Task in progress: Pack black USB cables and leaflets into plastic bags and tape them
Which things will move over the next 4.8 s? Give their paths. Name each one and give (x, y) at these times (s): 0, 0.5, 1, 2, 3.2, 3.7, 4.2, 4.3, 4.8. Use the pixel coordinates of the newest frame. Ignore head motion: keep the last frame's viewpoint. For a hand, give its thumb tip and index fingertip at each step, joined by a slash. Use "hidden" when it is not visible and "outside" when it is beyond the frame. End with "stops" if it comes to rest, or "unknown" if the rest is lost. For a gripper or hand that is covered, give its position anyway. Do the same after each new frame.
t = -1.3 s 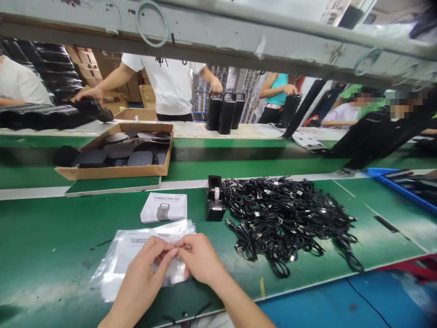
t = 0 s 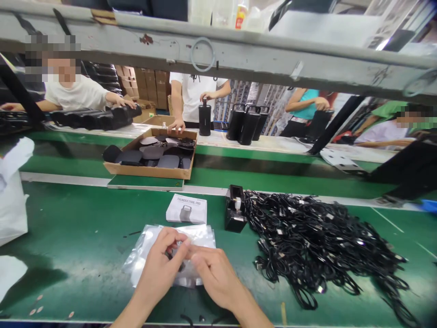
white product leaflet: (166, 248) (147, 259) (188, 251) (192, 240) (187, 241) hidden hidden hidden hidden
clear plastic bag: (169, 254) (147, 254) (188, 253) (193, 243) (187, 244) hidden hidden hidden hidden
black USB cable: (178, 258) (182, 261) (188, 264) (193, 254) (185, 261) hidden hidden hidden hidden
white product leaflet: (187, 209) (187, 209) (187, 209) (187, 209) (187, 209) (186, 208) (173, 240) (184, 242) (228, 254)
left hand: (189, 241)/(188, 244) (159, 239)/(171, 216) (179, 232)/(178, 236) (190, 227)/(185, 235) (181, 236)/(178, 242) unknown
right hand: (189, 257)/(180, 265) (145, 255)/(155, 247) (214, 238)/(208, 242) (243, 204)/(239, 202) (191, 246)/(202, 267) (197, 223)/(193, 211) (188, 243)/(181, 238) (200, 245)/(201, 226) (242, 258)/(242, 263)

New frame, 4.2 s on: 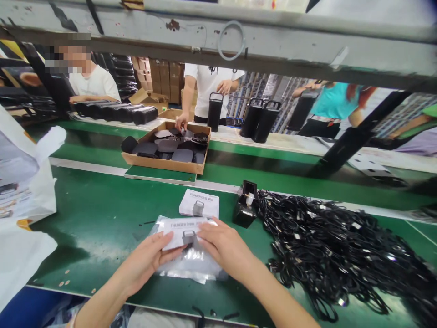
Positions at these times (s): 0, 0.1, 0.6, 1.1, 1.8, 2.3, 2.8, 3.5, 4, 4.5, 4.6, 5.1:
white product leaflet: (187, 233) (198, 237) (243, 253) (234, 249) (222, 264) (192, 238) (193, 235) (193, 240) (190, 243) (185, 232) (189, 231) (202, 242)
clear plastic bag: (189, 255) (189, 255) (186, 244) (188, 245) (188, 246) (198, 243) (198, 242) (196, 247) (194, 248) (177, 235) (177, 236) (202, 244)
black USB cable: hidden hidden hidden hidden hidden hidden (277, 232) (227, 262) (204, 253) (195, 246) (192, 244) (200, 248)
left hand: (174, 230)/(182, 229) (187, 236)/(193, 231) (206, 250)/(199, 248) (204, 243)/(200, 258) (206, 252)/(204, 257) (216, 253)/(211, 256) (214, 250)/(210, 255) (216, 251)/(213, 259) (212, 243)/(211, 250) (165, 206)/(177, 189) (172, 227)/(192, 198) (194, 222)/(200, 225)
right hand: (203, 238)/(196, 232) (216, 241)/(216, 222) (258, 259)/(256, 264) (246, 255)/(246, 262) (240, 268)/(240, 283) (252, 239)/(247, 241) (280, 232)/(282, 238) (237, 268)/(235, 280) (217, 245)/(211, 262) (188, 216)/(185, 221) (191, 226)/(190, 234) (217, 244)/(216, 216)

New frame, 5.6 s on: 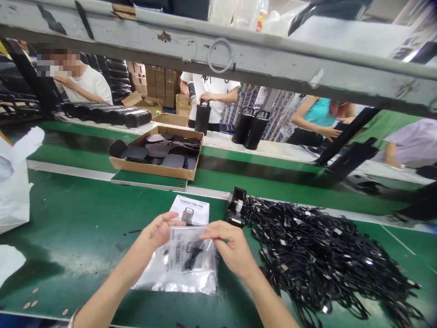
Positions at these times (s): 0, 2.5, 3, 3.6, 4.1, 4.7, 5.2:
white product leaflet: (190, 210) (188, 211) (215, 255) (243, 282) (232, 270) (224, 291) (217, 301)
left hand: (169, 221)/(178, 218) (104, 269)/(127, 261) (185, 251)/(189, 247) (197, 260)/(194, 269) (197, 259)/(195, 273) (194, 267)/(194, 265) (200, 272)/(198, 266)
right hand: (215, 238)/(199, 241) (199, 217)/(198, 223) (223, 252)/(227, 241) (256, 277)/(248, 276) (246, 279)/(241, 276) (238, 294)/(232, 302) (233, 297)/(228, 306)

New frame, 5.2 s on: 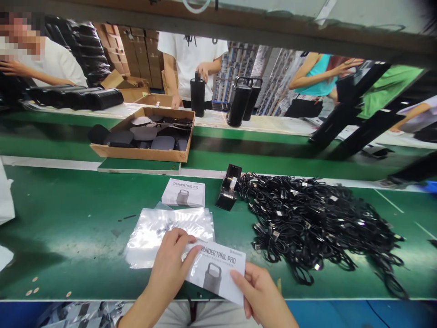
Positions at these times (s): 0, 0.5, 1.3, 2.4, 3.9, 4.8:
white product leaflet: (215, 270) (196, 241) (175, 229) (176, 233) (186, 229) (181, 231)
clear plastic bag: (169, 236) (170, 237) (174, 236) (173, 238) (185, 229) (180, 232)
black USB cable: hidden hidden (249, 213) (187, 241) (186, 238) (185, 237)
left hand: (196, 247)/(194, 242) (198, 243)/(197, 246) (197, 237)/(194, 243) (197, 235)/(196, 239) (171, 207)/(173, 211) (164, 218)/(168, 217)
right hand: (229, 265)/(226, 273) (212, 250)/(216, 252) (254, 214)/(250, 215) (201, 231)/(196, 249) (203, 225)/(204, 193) (198, 212)/(189, 210)

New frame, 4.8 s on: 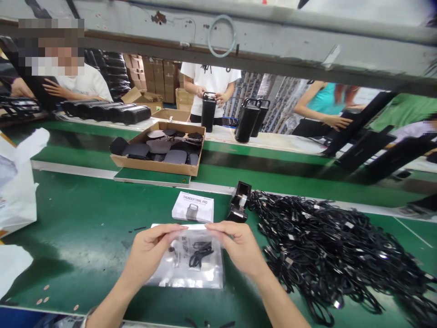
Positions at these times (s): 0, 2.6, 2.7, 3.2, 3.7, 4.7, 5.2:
white product leaflet: (193, 207) (193, 208) (180, 218) (238, 257) (233, 264) (227, 276) (213, 272)
clear plastic bag: hidden (182, 256) (182, 256) (177, 252) stops
right hand: (213, 231)/(203, 228) (203, 213)/(202, 216) (200, 223)/(195, 226) (251, 254)/(246, 249) (248, 261)/(241, 257) (235, 283)/(234, 289) (228, 282)/(225, 292)

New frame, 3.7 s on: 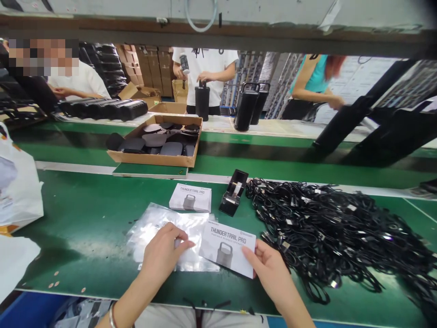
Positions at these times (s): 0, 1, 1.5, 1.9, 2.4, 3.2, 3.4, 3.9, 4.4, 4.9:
white product leaflet: (227, 249) (221, 260) (206, 257) (173, 236) (177, 233) (180, 240) (179, 241) (166, 229) (174, 248) (191, 230)
clear plastic bag: (171, 237) (170, 237) (171, 237) (173, 241) (177, 239) (176, 243) (175, 243) (164, 232) (173, 249) (191, 232)
black USB cable: hidden hidden hidden hidden hidden (210, 247) (196, 248) (165, 248) (164, 268) (190, 243)
left hand: (190, 240)/(186, 243) (190, 243)/(189, 246) (196, 252)/(196, 255) (203, 249)/(201, 258) (202, 243)/(200, 249) (203, 245)/(200, 253) (203, 242)/(201, 250) (146, 206)/(158, 194) (171, 223)/(172, 232) (175, 213)/(177, 214)
right hand: (242, 245)/(237, 242) (228, 266)/(229, 271) (220, 265)/(219, 274) (204, 245)/(200, 247) (263, 203)/(265, 207) (217, 246)/(216, 258) (206, 243)/(205, 252) (154, 221)/(167, 217) (187, 247)/(201, 237) (206, 213)/(202, 213)

